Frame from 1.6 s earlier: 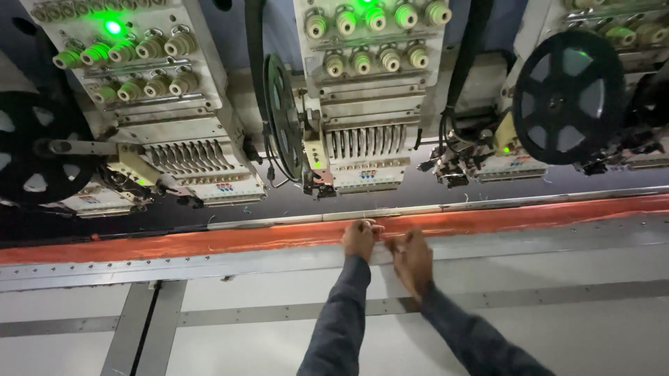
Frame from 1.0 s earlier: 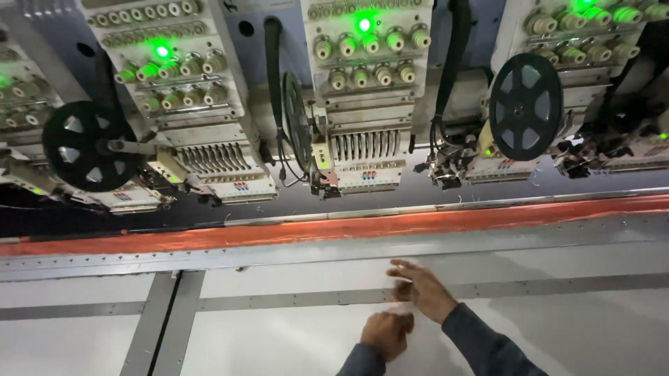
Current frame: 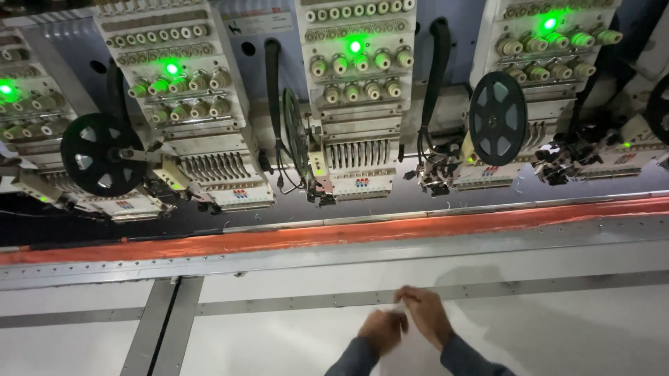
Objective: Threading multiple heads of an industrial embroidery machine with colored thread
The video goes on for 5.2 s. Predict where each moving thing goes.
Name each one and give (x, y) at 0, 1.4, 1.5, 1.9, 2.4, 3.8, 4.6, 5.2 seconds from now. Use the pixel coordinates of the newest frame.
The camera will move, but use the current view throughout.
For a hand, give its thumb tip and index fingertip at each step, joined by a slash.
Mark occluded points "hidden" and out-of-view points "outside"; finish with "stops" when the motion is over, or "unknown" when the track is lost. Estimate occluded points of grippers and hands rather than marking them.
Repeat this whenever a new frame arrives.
thin pink-orange thread: (399, 309) (397, 322) (395, 311) (384, 305) (383, 293) (381, 291) (378, 287) (381, 258)
left hand: (395, 327)/(403, 333) (403, 345)/(410, 355) (389, 329)/(402, 333) (372, 297)/(380, 294) (389, 307)/(398, 308) (372, 274)/(377, 264) (364, 276)/(378, 267) (377, 276)/(386, 277)
right hand: (407, 300)/(397, 305) (406, 280)/(394, 274) (408, 288)/(396, 293) (397, 332)/(391, 338) (379, 265)/(376, 255) (391, 333)/(387, 339) (394, 318)/(385, 324) (366, 194)/(370, 196)

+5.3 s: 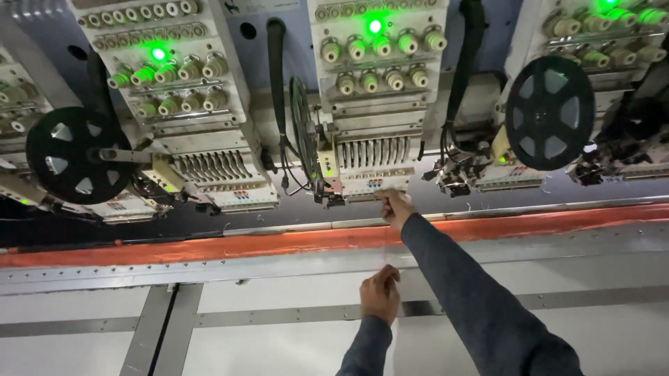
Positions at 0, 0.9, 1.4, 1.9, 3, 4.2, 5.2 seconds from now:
thin pink-orange thread: (390, 261) (438, 298) (517, 284) (521, 258) (489, 228) (513, 245) (551, 309)
left hand: (386, 283)/(396, 282) (437, 292)/(451, 293) (504, 276)/(501, 267) (531, 262)/(526, 263) (506, 226)/(505, 233) (505, 245)/(509, 238) (547, 326)/(559, 335)
right hand: (381, 191)/(376, 191) (444, 298)/(429, 293) (536, 278)/(527, 281) (528, 215)/(526, 213) (483, 196)/(482, 191) (524, 245)/(524, 236) (569, 278)/(560, 288)

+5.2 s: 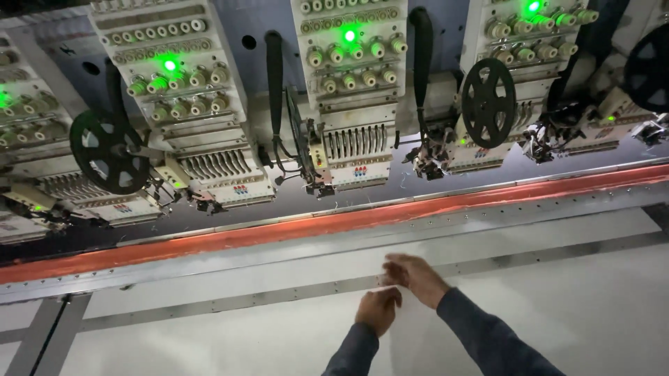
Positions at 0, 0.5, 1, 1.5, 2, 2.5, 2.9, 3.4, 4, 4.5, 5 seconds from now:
thin pink-orange thread: (385, 284) (382, 290) (387, 291) (388, 304) (399, 310) (385, 309) (395, 330) (386, 316) (385, 309) (395, 303) (385, 278)
left hand: (390, 300)/(398, 307) (374, 272)/(382, 280) (385, 306)/(395, 309) (383, 295)/(389, 285) (399, 320)/(410, 327) (372, 296)/(383, 284) (403, 357)/(413, 362) (370, 307)/(383, 305) (369, 283)/(378, 270) (383, 317)/(397, 318) (387, 288)/(395, 288)
right hand: (389, 256)/(385, 265) (391, 297)/(381, 306) (397, 266)/(385, 265) (393, 310)/(387, 315) (402, 284)/(391, 283) (397, 338)/(392, 352) (409, 292)/(398, 291) (408, 329)/(393, 330) (398, 363)/(394, 375) (409, 282)/(396, 282) (379, 246)/(381, 245)

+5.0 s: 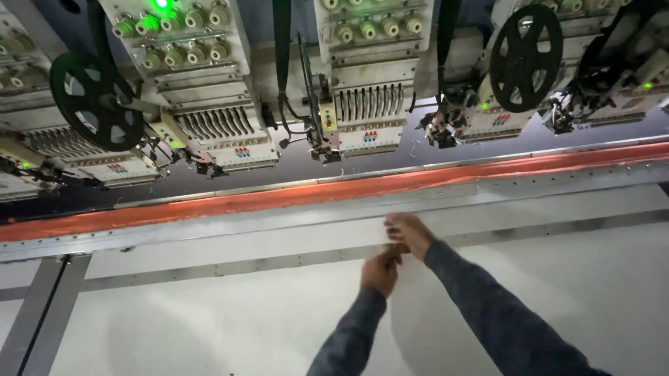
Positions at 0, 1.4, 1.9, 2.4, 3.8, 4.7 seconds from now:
thin pink-orange thread: (391, 249) (462, 259) (494, 235) (491, 228) (494, 220) (523, 262)
left hand: (392, 259)/(401, 259) (456, 271)/(461, 268) (472, 240)/(484, 238) (502, 234)/(508, 234) (489, 226)/(501, 228) (508, 250)/(514, 252)
right hand: (387, 217)/(388, 216) (468, 240)/(467, 254) (542, 206)/(540, 203) (481, 149)/(477, 154) (500, 167)/(500, 171) (546, 224)/(530, 221)

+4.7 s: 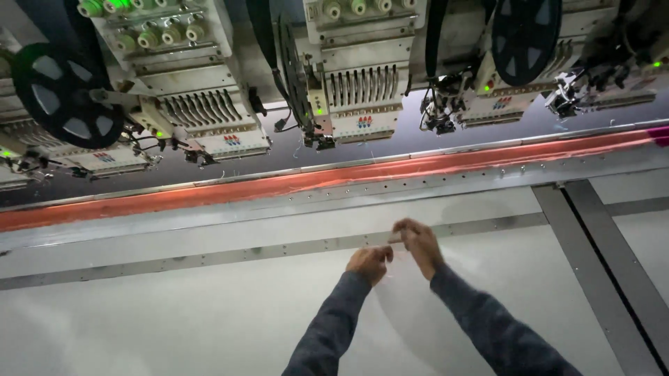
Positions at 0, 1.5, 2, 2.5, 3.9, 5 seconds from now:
thin pink-orange thread: (386, 267) (393, 257) (396, 275) (399, 264) (385, 236) (398, 238)
left hand: (382, 254)/(390, 255) (387, 246)/(395, 240) (403, 296)/(404, 304) (394, 264)/(402, 262) (382, 245)/(395, 243) (397, 250)/(407, 252)
right hand: (401, 231)/(387, 228) (405, 276)/(398, 279) (409, 234)/(396, 231) (407, 251)/(399, 242) (381, 149)/(380, 148) (371, 156)/(375, 159)

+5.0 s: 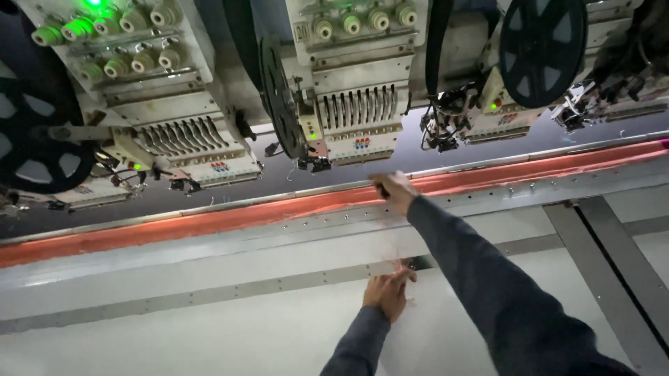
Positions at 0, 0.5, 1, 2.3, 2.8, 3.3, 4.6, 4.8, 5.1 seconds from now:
thin pink-orange thread: (401, 265) (396, 267) (438, 255) (491, 226) (494, 225) (500, 221) (500, 273) (499, 268) (481, 250)
left hand: (400, 278)/(412, 281) (400, 279)/(407, 290) (436, 260)/(440, 242) (495, 219)/(500, 217) (496, 220)/(501, 217) (486, 218)/(496, 217) (500, 298)/(510, 303) (493, 275)/(502, 279) (468, 239)/(487, 236)
right hand: (369, 177)/(374, 181) (378, 163)/(366, 156) (438, 244)/(441, 258) (486, 148)/(485, 145) (485, 145)/(484, 135) (487, 162)/(508, 163) (524, 237)/(511, 228) (537, 248)/(516, 243) (509, 288)/(494, 290)

